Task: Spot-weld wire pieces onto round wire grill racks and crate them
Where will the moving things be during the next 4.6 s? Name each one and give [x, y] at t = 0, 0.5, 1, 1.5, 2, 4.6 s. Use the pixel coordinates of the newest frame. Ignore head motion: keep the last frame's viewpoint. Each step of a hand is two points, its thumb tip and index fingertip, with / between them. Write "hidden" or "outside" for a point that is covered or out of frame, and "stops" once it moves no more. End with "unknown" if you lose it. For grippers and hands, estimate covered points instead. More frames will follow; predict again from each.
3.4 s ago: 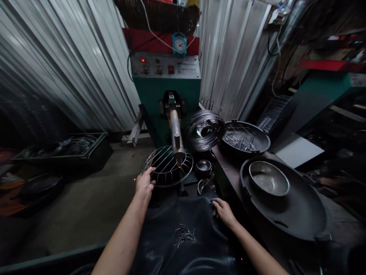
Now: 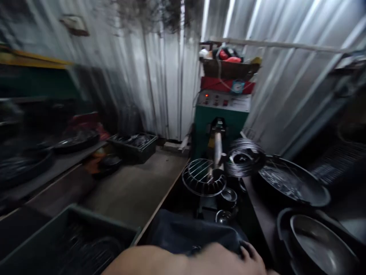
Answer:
round wire grill rack: [204, 176] [205, 179] [207, 182] [202, 189] [203, 193] [208, 200]

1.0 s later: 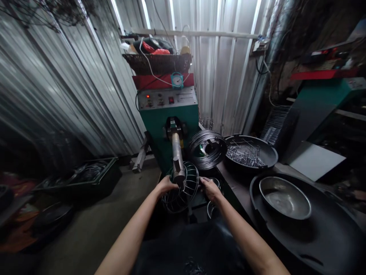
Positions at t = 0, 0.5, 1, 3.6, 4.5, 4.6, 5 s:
round wire grill rack: [181, 187] [178, 196] [181, 200] [188, 205] [185, 202] [186, 200] [186, 203]
right hand: [199, 179]/[197, 179] [190, 191]/[189, 190] [188, 195]/[187, 194] [197, 212]/[196, 208] [191, 199]/[190, 199] [192, 199]/[191, 199] [191, 202]/[190, 202]

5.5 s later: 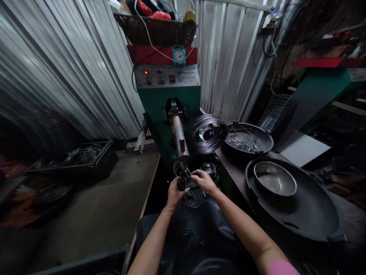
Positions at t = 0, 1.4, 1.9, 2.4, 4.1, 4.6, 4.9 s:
left hand: [189, 189]/[182, 179] [185, 179]/[179, 173] [184, 183]/[180, 178] [182, 181]/[180, 177] [180, 179]/[183, 181] [178, 179]/[183, 183] [184, 194]/[175, 182]
right hand: [191, 176]/[189, 176] [189, 173]/[190, 174] [193, 178]/[193, 179] [195, 181]/[195, 182] [190, 176]/[191, 178] [191, 177]/[192, 178] [200, 192]/[201, 192]

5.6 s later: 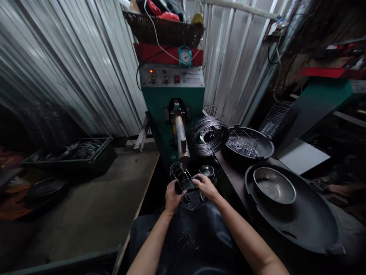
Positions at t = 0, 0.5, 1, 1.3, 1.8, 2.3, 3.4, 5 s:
round wire grill rack: [185, 186] [186, 184] [186, 186] [186, 183] [186, 188] [184, 185] [186, 184] [190, 191]
left hand: [185, 190]/[178, 180] [186, 188]/[178, 179] [187, 190]/[178, 181] [186, 185]/[179, 179] [186, 188]/[179, 181] [184, 186]/[178, 178] [184, 185]/[180, 180] [187, 195]/[182, 188]
right hand: [193, 180]/[192, 181] [194, 183]/[194, 184] [196, 190]/[196, 190] [191, 178]/[190, 179] [196, 188]/[196, 189] [194, 185]/[193, 185] [195, 185]/[194, 185] unknown

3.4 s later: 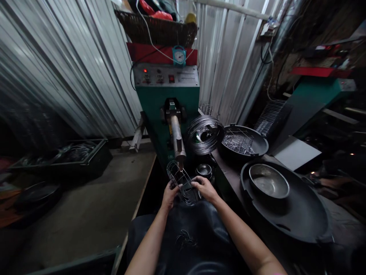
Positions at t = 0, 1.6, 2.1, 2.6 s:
round wire grill rack: [182, 183] [187, 190] [38, 272] outside
left hand: [181, 184]/[176, 179] [184, 194]/[179, 186] outside outside

